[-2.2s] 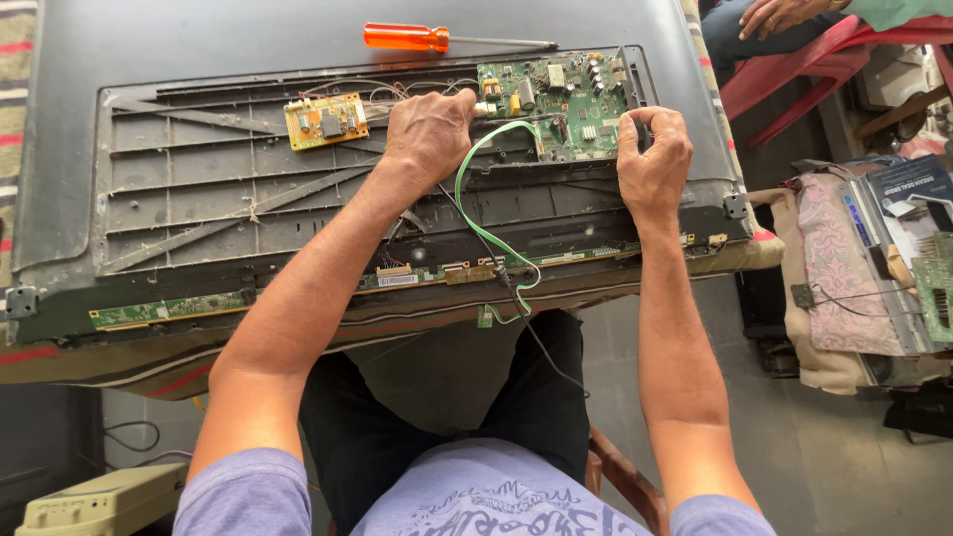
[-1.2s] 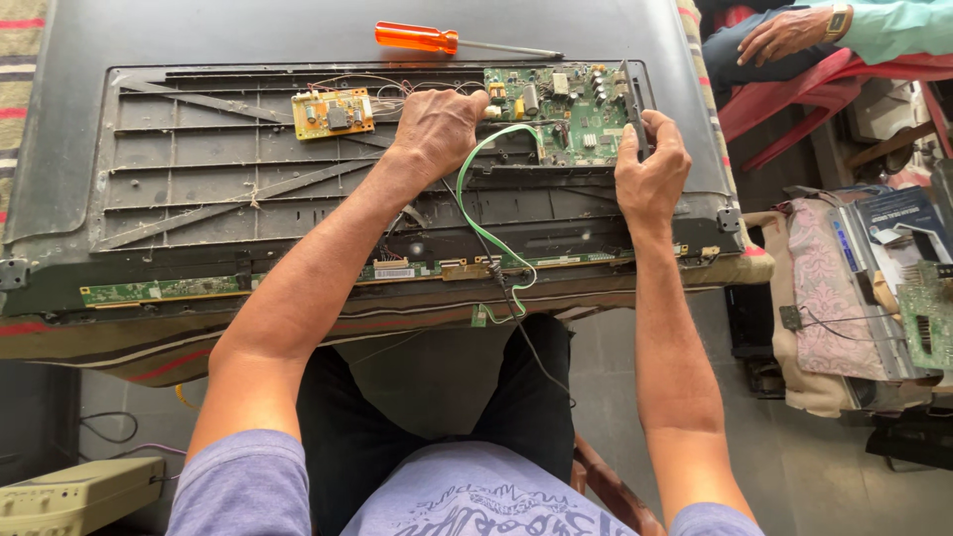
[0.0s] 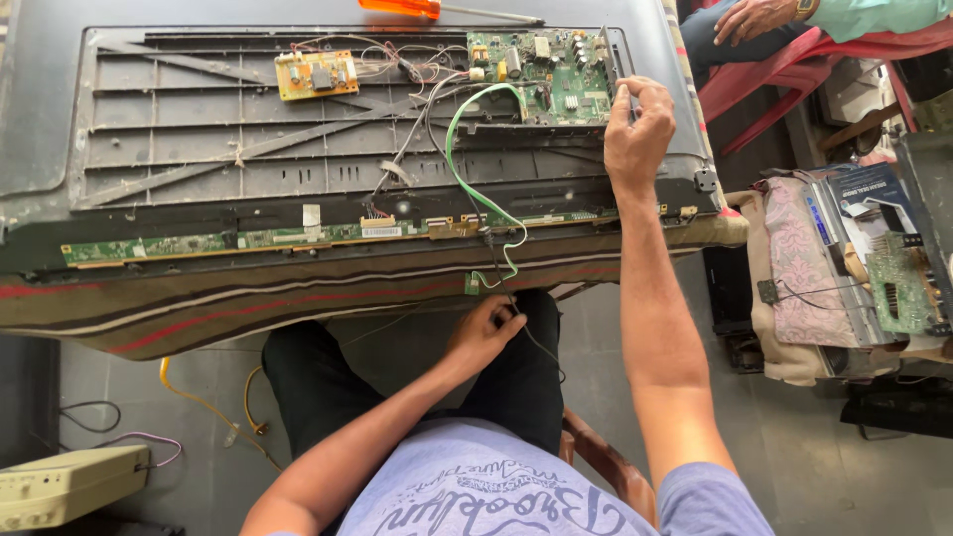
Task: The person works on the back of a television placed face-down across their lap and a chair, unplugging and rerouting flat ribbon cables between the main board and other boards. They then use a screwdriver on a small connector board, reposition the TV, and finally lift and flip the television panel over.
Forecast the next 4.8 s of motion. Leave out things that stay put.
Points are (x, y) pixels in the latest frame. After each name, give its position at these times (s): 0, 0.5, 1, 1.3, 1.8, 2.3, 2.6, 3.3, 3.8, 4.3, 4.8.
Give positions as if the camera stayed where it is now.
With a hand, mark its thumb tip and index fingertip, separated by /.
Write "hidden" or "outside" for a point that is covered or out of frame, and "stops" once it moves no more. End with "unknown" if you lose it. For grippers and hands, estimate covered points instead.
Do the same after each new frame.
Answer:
black power cord: (515, 310) (472, 328) (392, 358) (330, 414) (193, 345) (192, 422) (240, 399) (182, 383) (135, 382) (123, 508) (168, 533)
left hand: (520, 321)/(515, 306) (473, 328)/(487, 344) (314, 293)/(333, 307) (306, 367)/(294, 336) outside/(0, 458) (321, 426)/(304, 390) (100, 478)/(132, 482) (29, 469)/(50, 469) (327, 392)/(299, 350) (236, 377)/(226, 363) (226, 393)/(214, 391)
right hand: (625, 89)/(620, 84) (549, 300)/(526, 285) (552, 372)/(534, 356) (460, 407)/(436, 383) (473, 333)/(459, 332) (350, 404)/(347, 387) (362, 385)/(360, 383) (372, 373)/(366, 351) (310, 375)/(317, 368) (262, 365)/(257, 359) (237, 367)/(239, 368)

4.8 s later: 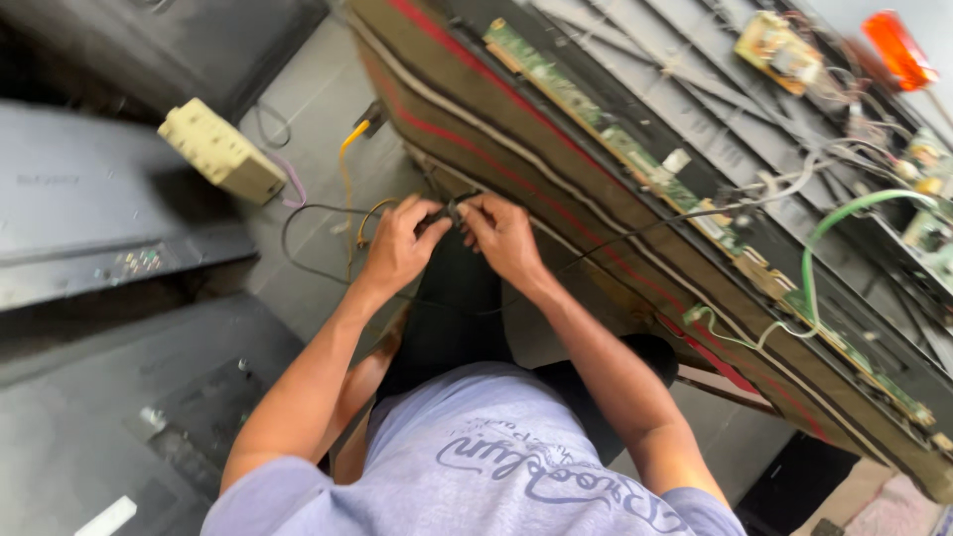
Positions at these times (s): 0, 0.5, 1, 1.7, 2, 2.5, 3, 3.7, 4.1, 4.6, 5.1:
black power cord: (320, 274) (365, 285) (360, 295) (364, 306) (365, 301) (426, 296) (445, 312) (482, 330) stops
small green circuit board with ribbon cable: (694, 314) (694, 314) (694, 314) (694, 314) (694, 314) (694, 314) (694, 314) (681, 336) (687, 341) (688, 341) (700, 342)
left hand: (446, 222)/(438, 212) (358, 88)/(376, 93) (334, 29)/(355, 41) (403, 98)/(411, 115) (409, 86)/(417, 104) (397, 96)/(400, 108) (384, 97)/(378, 85) (354, 137)/(350, 120) (539, 233)/(547, 229) (702, 373)/(743, 321) (691, 360)/(723, 326)
right hand: (463, 210)/(458, 210) (435, 213)/(443, 187) (411, 175)/(401, 129) (447, 82)/(441, 60) (452, 89)/(432, 50) (412, 101)/(409, 74) (536, 301)/(539, 284) (695, 346)/(702, 340) (690, 343)/(687, 336) stops

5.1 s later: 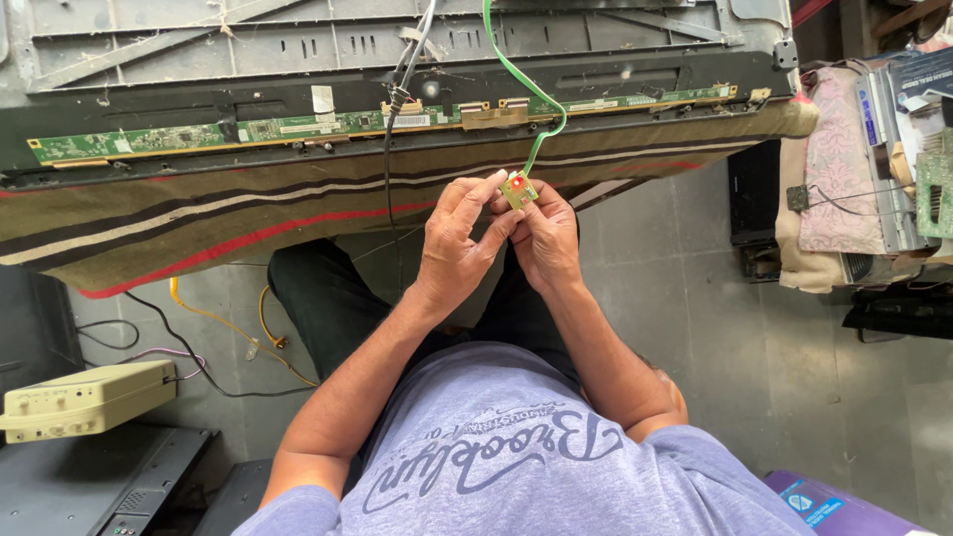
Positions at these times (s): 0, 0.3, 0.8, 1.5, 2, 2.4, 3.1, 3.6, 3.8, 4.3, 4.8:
left hand: (517, 216)/(506, 171) (520, 217)/(507, 169) (516, 219)/(506, 174) (518, 224)/(510, 179) (516, 225)/(512, 181) (508, 228)/(504, 182) (501, 221)/(498, 190) (502, 218)/(503, 192) stops
right hand: (523, 192)/(513, 188) (521, 194)/(515, 187) (543, 204)/(542, 180) (527, 211)/(526, 182) (524, 210)/(523, 187) (518, 213)/(518, 188) (511, 218)/(517, 186) stops

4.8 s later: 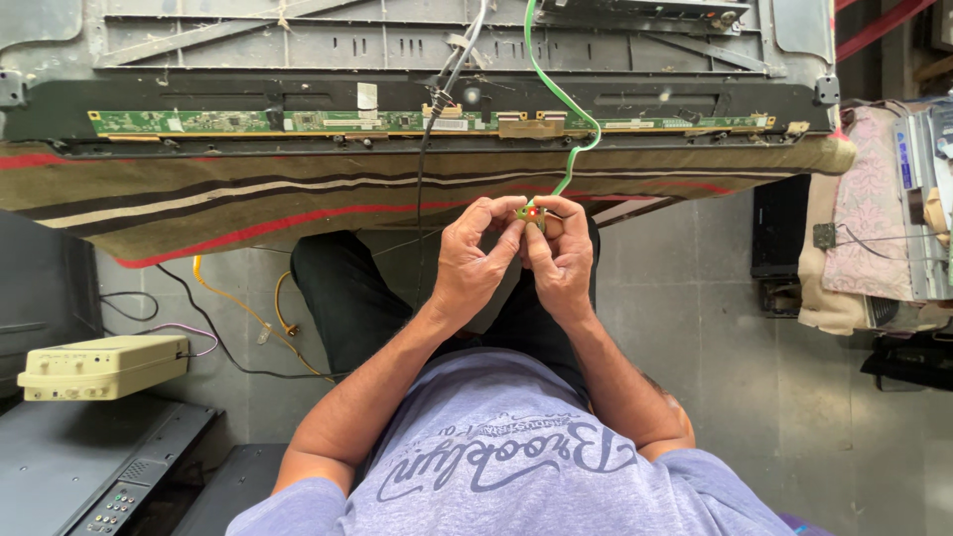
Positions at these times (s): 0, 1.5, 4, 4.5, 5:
orange screwdriver handle: hidden hidden hidden (498, 248) (474, 261)
small green circuit board with ribbon cable: (530, 214) (532, 210) (448, 160) (485, 167) (462, 164)
left hand: (521, 225)/(525, 202) (525, 229)/(529, 196) (455, 183)/(435, 136) (469, 184)/(471, 150) (442, 179)/(457, 153)
right hand: (530, 227)/(541, 203) (535, 222)/(543, 194) outside (526, 270)/(523, 266) (500, 281)/(491, 284)

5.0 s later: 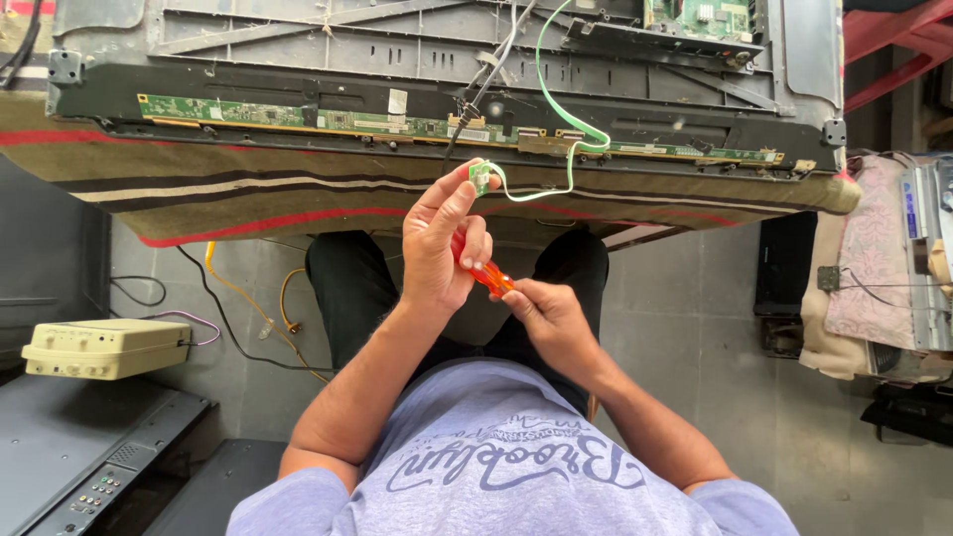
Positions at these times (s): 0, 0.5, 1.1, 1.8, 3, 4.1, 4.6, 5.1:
orange screwdriver handle: (484, 271) (497, 286) (506, 283) (500, 271) (512, 135) (509, 115) (499, 118) (514, 129)
small green circuit board with ribbon cable: (481, 176) (494, 191) (496, 183) (492, 159) outside outside outside outside
left hand: (461, 188)/(477, 165) (477, 208)/(491, 184) (481, 207)/(493, 175) (474, 184)/(489, 156) (509, 5)/outside outside outside outside
right hand: (507, 293)/(497, 296) (521, 311)/(521, 308) (522, 298)/(530, 310) (526, 298)/(517, 268) (530, 178)/(512, 189) (542, 192)/(541, 136) (546, 204)/(531, 147) (555, 237)/(545, 166)

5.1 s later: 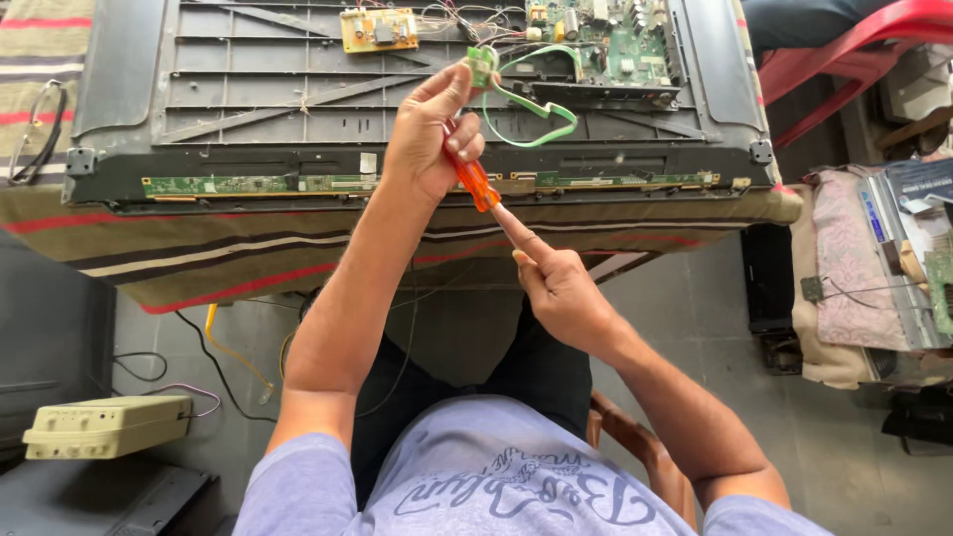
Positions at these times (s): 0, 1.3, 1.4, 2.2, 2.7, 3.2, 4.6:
orange screwdriver handle: (472, 177) (489, 228) (491, 228) (518, 227) (511, 249) (516, 251) (518, 253)
metal screwdriver shaft: (509, 229) (535, 182) (534, 182) (556, 193) (547, 189) (546, 193) (552, 213)
small green circuit board with ribbon cable: (481, 67) (507, 122) (510, 123) (553, 130) (521, 134) (531, 140) (552, 151)
left hand: (438, 52)/(451, 54) (487, 134)/(512, 115) (491, 135)/(516, 117) (548, 155)/(548, 116) (503, 147)/(536, 131) (512, 154)/(542, 135) (541, 178)/(550, 142)
right hand: (521, 268)/(502, 206) (543, 208)/(540, 180) (542, 209)/(542, 181) (559, 214)/(555, 187) (555, 214)/(556, 186) (553, 221)/(552, 195) (553, 235)/(551, 206)

